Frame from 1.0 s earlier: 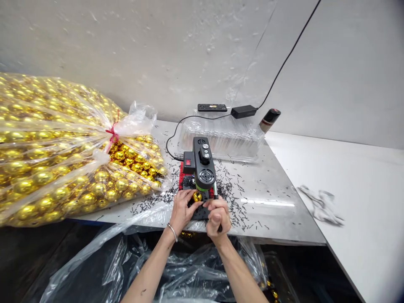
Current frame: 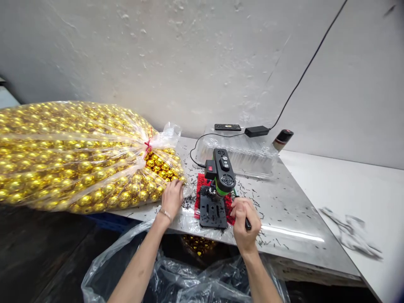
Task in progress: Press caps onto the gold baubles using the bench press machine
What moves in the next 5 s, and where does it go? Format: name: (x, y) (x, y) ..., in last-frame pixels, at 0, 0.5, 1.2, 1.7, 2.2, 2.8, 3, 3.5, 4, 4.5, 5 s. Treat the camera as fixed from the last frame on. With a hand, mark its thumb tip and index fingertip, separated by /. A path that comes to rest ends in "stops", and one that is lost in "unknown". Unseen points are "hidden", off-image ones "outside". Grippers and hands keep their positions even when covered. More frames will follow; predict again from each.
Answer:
gold bauble: hidden (185, 181) (211, 204) (213, 206) (214, 207) (214, 206) (214, 223) hidden hidden hidden hidden
gold bauble: hidden hidden hidden hidden hidden hidden hidden hidden (182, 179) (201, 201) (212, 206)
press lever with black grip: (247, 223) (246, 225) (249, 223) (246, 226) (239, 230) (250, 222) (253, 218) (248, 223) stops
left hand: (182, 188)/(186, 185) (187, 183)/(187, 181) (213, 208)/(211, 199) (214, 209)/(212, 201) (216, 210)/(213, 202) (216, 209)/(213, 200) (215, 228)/(213, 216) (179, 181)/(179, 181) (189, 180)/(185, 175) (201, 198)/(201, 197) (214, 209)/(212, 201)
right hand: (239, 206)/(234, 218) (239, 207)/(233, 218) (240, 205)/(234, 214) (239, 208)/(233, 216) (235, 219)/(227, 224) (241, 206)/(237, 218) (243, 199)/(240, 215) (240, 205)/(236, 219) (239, 207)/(234, 218) stops

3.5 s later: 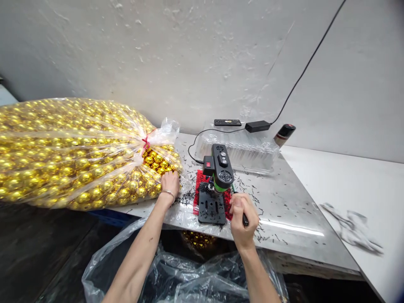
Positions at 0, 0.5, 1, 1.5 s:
gold bauble: hidden (180, 175) (199, 197) (210, 202)
left hand: (177, 178)/(177, 177) (186, 177)/(183, 172) (198, 195)/(199, 193) (212, 205)/(210, 197)

